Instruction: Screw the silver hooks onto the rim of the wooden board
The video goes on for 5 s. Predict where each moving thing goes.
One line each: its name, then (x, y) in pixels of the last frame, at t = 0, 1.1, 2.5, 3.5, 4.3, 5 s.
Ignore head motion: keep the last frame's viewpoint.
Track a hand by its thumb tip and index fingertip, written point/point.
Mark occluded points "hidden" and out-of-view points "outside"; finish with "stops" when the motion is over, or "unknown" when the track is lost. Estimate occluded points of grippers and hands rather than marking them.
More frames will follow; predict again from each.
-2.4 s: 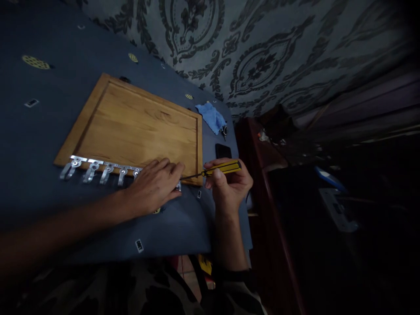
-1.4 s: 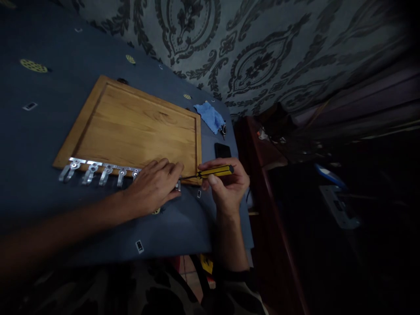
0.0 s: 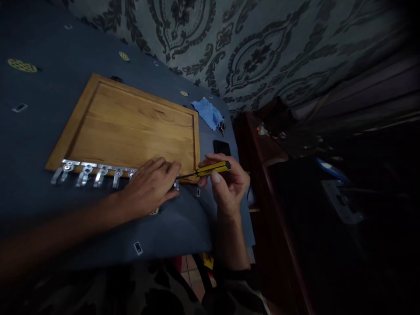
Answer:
yellow and black screwdriver: (207, 170) (208, 170) (211, 173) (218, 171) (211, 172) (211, 174)
right hand: (209, 173)/(206, 158) (205, 170)/(210, 170) (208, 171)/(209, 170) (221, 169)/(220, 164) (208, 171)/(210, 167) (207, 175)/(211, 174)

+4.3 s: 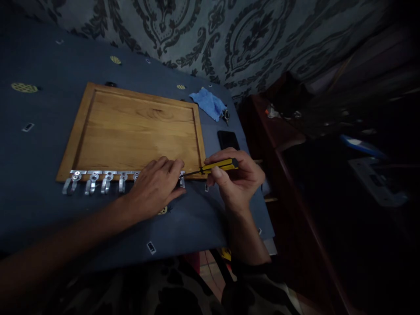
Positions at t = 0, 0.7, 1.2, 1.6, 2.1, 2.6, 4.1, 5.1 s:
right hand: (209, 166)/(211, 162) (208, 171)/(213, 169) (214, 163)/(221, 167) (209, 164)/(215, 165) (205, 169)/(204, 161) (201, 151)/(213, 166) (201, 165)/(202, 163) (217, 156)/(215, 161)

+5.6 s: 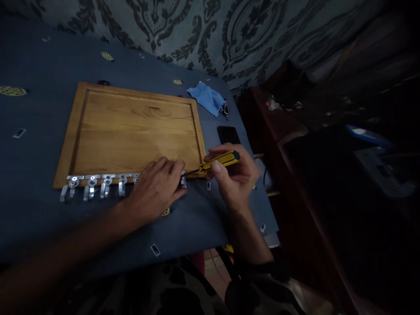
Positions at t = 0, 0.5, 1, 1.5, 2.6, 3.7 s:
right hand: (210, 161)/(208, 152) (200, 164)/(204, 163) (206, 163)/(209, 165) (207, 161)/(208, 159) (218, 160)/(219, 158) (200, 168)/(199, 167)

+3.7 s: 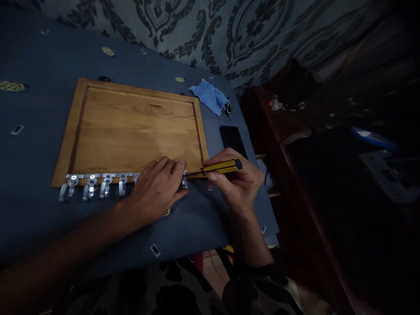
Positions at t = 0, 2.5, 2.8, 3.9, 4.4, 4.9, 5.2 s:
yellow and black screwdriver: (217, 168) (219, 160) (242, 160) (235, 164) (257, 175) (223, 164) (239, 164)
left hand: (183, 186)/(182, 173) (245, 149)/(229, 159) (297, 144)/(239, 164) (251, 117)/(255, 155) (301, 150)/(254, 159) (240, 132)/(246, 139) (272, 119)/(254, 151)
right hand: (202, 169)/(202, 168) (180, 191)/(181, 173) (181, 191)/(184, 176) stops

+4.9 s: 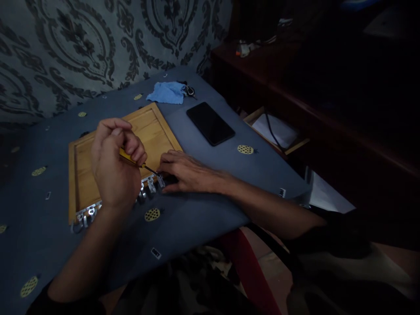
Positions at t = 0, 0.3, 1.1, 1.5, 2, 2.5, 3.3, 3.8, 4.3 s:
yellow and black screwdriver: (129, 157) (130, 151) (118, 154) (126, 157) (131, 162) (134, 153) (121, 157) (128, 159) (126, 152)
left hand: (128, 126)/(128, 130) (123, 106)/(139, 134) (84, 111)/(126, 137) (107, 111)/(136, 141) (127, 111)/(136, 133) (123, 107)/(144, 137) (98, 109)/(125, 140) (124, 116)/(136, 140) (114, 115)/(131, 135)

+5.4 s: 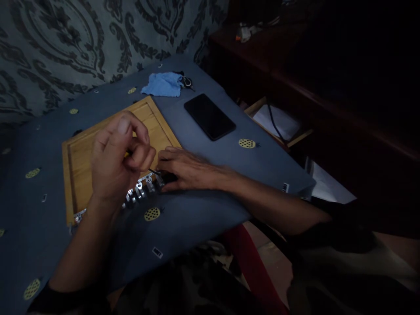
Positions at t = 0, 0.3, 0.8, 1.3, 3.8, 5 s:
yellow and black screwdriver: (128, 156) (99, 155) (117, 158) (125, 166) (139, 155) (136, 155)
left hand: (139, 115)/(146, 145) (85, 90)/(113, 136) (86, 110)/(125, 138) (115, 113)/(130, 143) (127, 104)/(151, 148) (130, 103)/(145, 143)

